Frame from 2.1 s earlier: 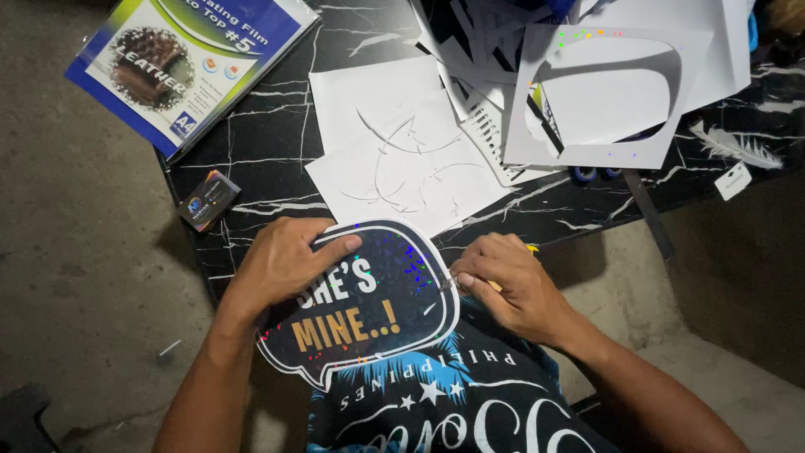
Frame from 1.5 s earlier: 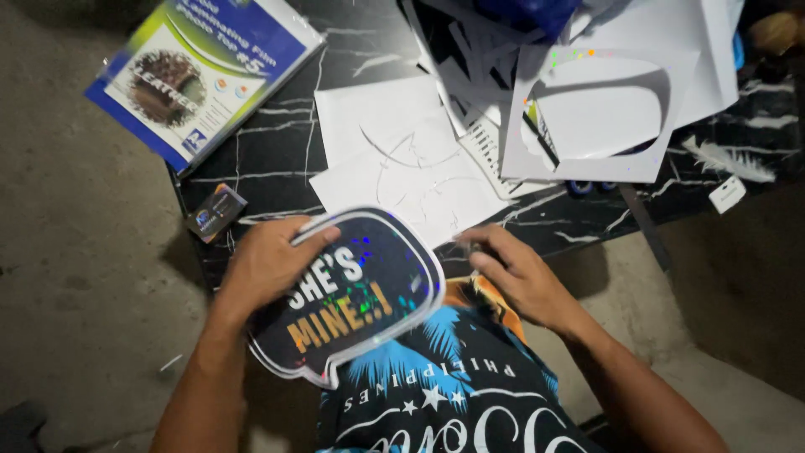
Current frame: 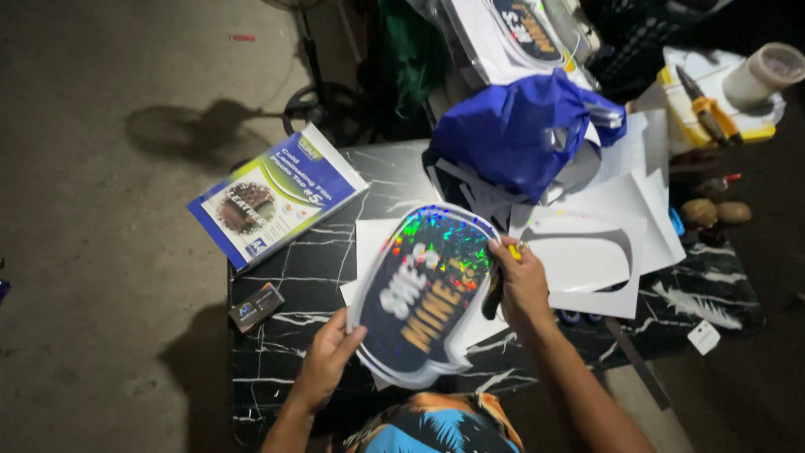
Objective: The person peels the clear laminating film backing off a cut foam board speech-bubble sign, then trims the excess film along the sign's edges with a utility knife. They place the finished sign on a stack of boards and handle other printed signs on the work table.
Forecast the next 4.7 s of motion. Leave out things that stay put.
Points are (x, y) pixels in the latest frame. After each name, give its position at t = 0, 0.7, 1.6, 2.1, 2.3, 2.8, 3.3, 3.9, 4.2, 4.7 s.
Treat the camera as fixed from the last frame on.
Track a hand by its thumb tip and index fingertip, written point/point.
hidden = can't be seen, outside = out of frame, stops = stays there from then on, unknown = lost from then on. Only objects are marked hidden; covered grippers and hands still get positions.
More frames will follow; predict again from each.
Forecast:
"SHE'S MINE..!" speech-bubble sign: (421, 292) (395, 260) (398, 265) (398, 267) (397, 266) (405, 289) (375, 360) (379, 358) (380, 358) (380, 351)
yellow and black utility knife: (502, 277) (457, 312) (461, 309) (461, 309) (463, 310) (481, 292) (441, 258) (464, 277) (468, 285) (466, 322)
left hand: (363, 328)/(371, 308) (337, 298)/(343, 293) (342, 312)/(352, 303) (333, 312)/(346, 305) (333, 314)/(347, 309) (309, 328)/(334, 316) (355, 254)/(341, 229) (374, 267)/(359, 246) stops
right hand: (496, 243)/(490, 240) (457, 281)/(465, 282) (466, 276)/(465, 280) (466, 274)/(469, 280) (468, 273)/(471, 279) (477, 258)/(476, 267) (413, 256)/(413, 253) (457, 271)/(442, 256) (466, 290)/(447, 271) (461, 337)/(445, 313)

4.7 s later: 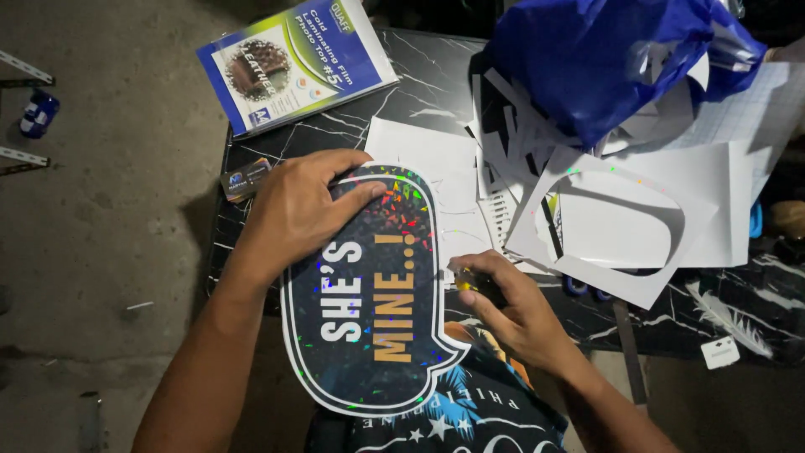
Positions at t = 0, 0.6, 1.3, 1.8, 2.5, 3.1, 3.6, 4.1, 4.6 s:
yellow and black utility knife: (475, 283) (464, 290) (498, 225) (476, 193) (472, 223) (461, 234) (445, 245) (433, 262) (429, 287)
left hand: (380, 190)/(364, 157) (381, 192)/(367, 169) (396, 201)/(385, 165) (395, 215)/(391, 176) (384, 211)/(379, 178) (373, 206)/(371, 184) (362, 206)/(360, 190) (351, 203)/(347, 189) (344, 199)/(342, 188)
right hand: (464, 298)/(455, 266) (457, 303)/(451, 268) (479, 239)/(483, 196) (465, 213)/(443, 182) (456, 239)/(445, 207) (440, 249)/(430, 214) (432, 261)/(420, 227) (421, 276)/(411, 242) (422, 301)/(410, 264)

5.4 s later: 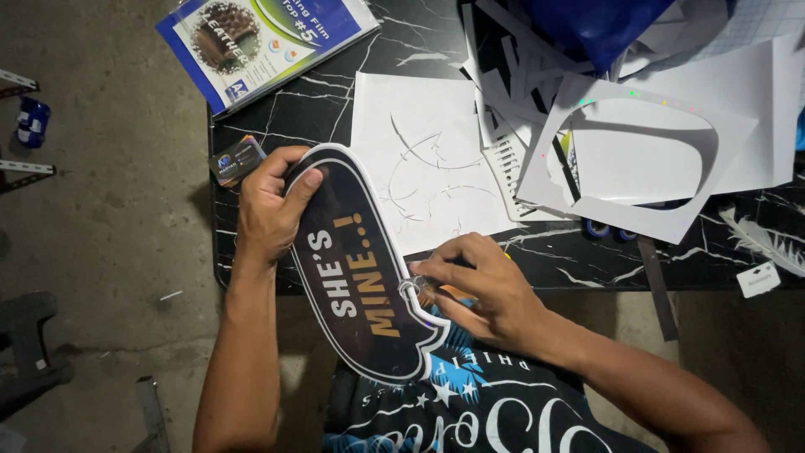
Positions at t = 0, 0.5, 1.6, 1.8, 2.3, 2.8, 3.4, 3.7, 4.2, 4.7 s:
yellow and black utility knife: (441, 287) (442, 296) (466, 305) (446, 304) (492, 214) (437, 289) (437, 293) (438, 300) (440, 302) (461, 264)
right hand: (437, 301)/(414, 267) (440, 313)/(418, 283) (435, 336)/(448, 313) (435, 322)/(450, 304) (482, 226)/(485, 197) (425, 297)/(411, 274) (424, 311)/(411, 293) (427, 314)/(413, 299) (429, 317)/(412, 296) (460, 275)/(437, 258)

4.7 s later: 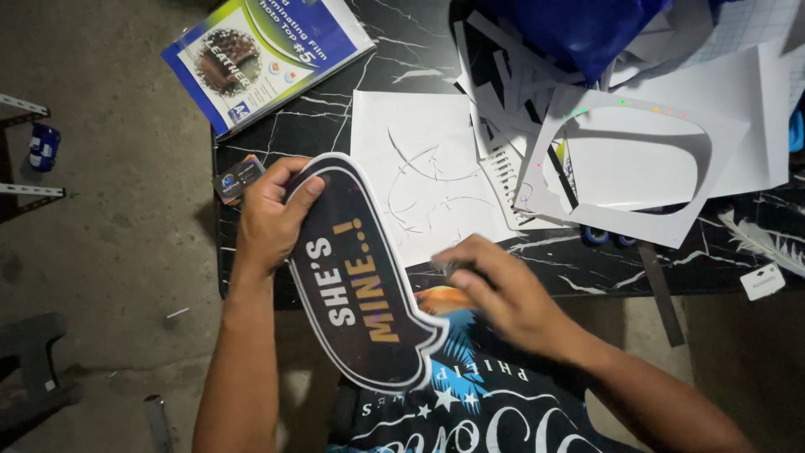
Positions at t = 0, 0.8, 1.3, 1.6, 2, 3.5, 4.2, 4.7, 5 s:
"SHE'S MINE..!" speech-bubble sign: (353, 272) (342, 273) (342, 270) (343, 270) (342, 271) (345, 272) (359, 236) (394, 231) (406, 232)
yellow and black utility knife: (460, 269) (475, 285) (465, 309) (463, 310) (460, 312) (487, 290) (514, 241) (491, 247) (491, 241)
left hand: (322, 180)/(321, 171) (299, 181)/(300, 178) (296, 184)/(297, 173) (297, 184)/(295, 173) (295, 185)/(293, 176) (305, 185)/(300, 175) (267, 219)/(250, 154) (345, 258)/(345, 235) (357, 270)/(364, 251)
right hand: (459, 280)/(437, 263) (462, 301)/(459, 279) (464, 318)/(444, 292) (459, 318)/(443, 295) (454, 317)/(438, 297) (457, 312)/(454, 316) (479, 252)/(471, 243) (464, 246)/(477, 245) (464, 241)/(470, 236)

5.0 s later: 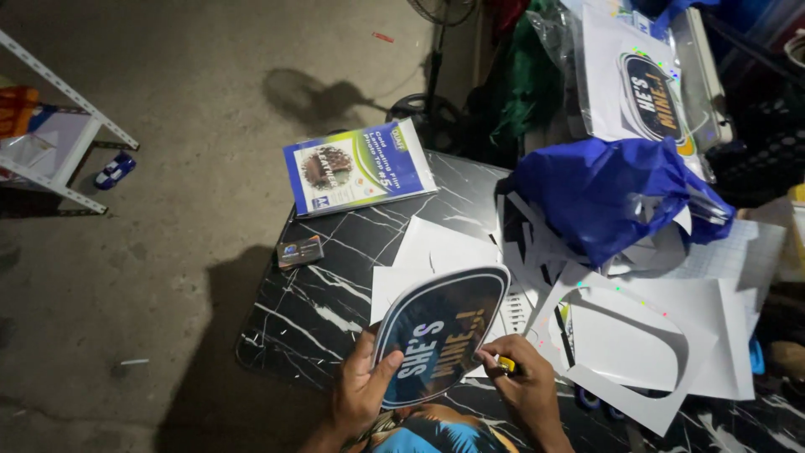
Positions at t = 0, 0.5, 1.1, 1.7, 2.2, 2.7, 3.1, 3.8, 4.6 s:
"SHE'S MINE..!" speech-bubble sign: (439, 336) (462, 344) (439, 346) (412, 369) (412, 409) (420, 415) (423, 423) (428, 424) (463, 364)
yellow and black utility knife: (504, 364) (540, 362) (572, 348) (548, 354) (523, 363) (516, 362) (503, 368) (511, 377) (550, 371)
left hand: (397, 356)/(404, 342) (416, 384)/(427, 359) (450, 430)/(466, 402) (457, 348)/(452, 288) (433, 344)/(436, 335) (437, 343)/(439, 358) (440, 346)/(441, 356) (441, 351)/(434, 355) (424, 345)/(417, 343)
right hand: (481, 359)/(486, 355) (511, 351)/(520, 320) (551, 341)/(514, 321) (514, 347)/(496, 340) (520, 347)/(513, 340) (502, 383)/(499, 347) (502, 394)/(487, 348) (507, 401)/(490, 356) (518, 379)/(513, 353)

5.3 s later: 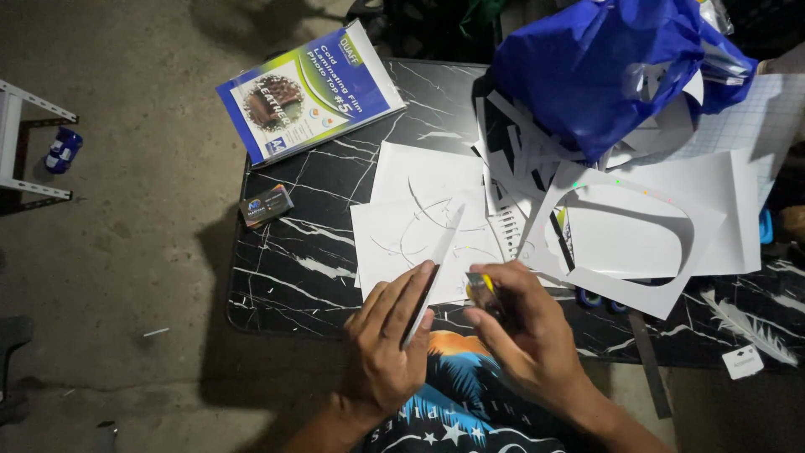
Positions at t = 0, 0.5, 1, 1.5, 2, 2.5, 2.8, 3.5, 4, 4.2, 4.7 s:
"SHE'S MINE..!" speech-bubble sign: (431, 279) (388, 336) (397, 336) (396, 336) (396, 333) (396, 331) (390, 327) (390, 330) (388, 329) stops
yellow and black utility knife: (485, 293) (515, 251) (470, 250) (463, 250) (466, 254) (467, 256) (468, 263) (460, 259) (461, 263) (463, 265) (465, 272)
left hand: (427, 311)/(425, 265) (396, 286)/(401, 282) (415, 283)/(408, 291) (413, 281)/(407, 291) (407, 277)/(411, 289) (408, 275)/(412, 285) (399, 269)/(402, 279) (395, 269)/(399, 281) (394, 269)/(399, 279) (392, 268)/(396, 276) (388, 263)/(386, 273)
right hand: (473, 317)/(475, 274) (507, 274)/(500, 228) (465, 267)/(435, 244) (466, 266)/(426, 250) (467, 270)/(430, 253) (465, 275)/(435, 257) (466, 283)/(435, 259) (456, 275)/(426, 251) (457, 281)/(427, 255) (459, 282)/(429, 256) (458, 292)/(432, 264)

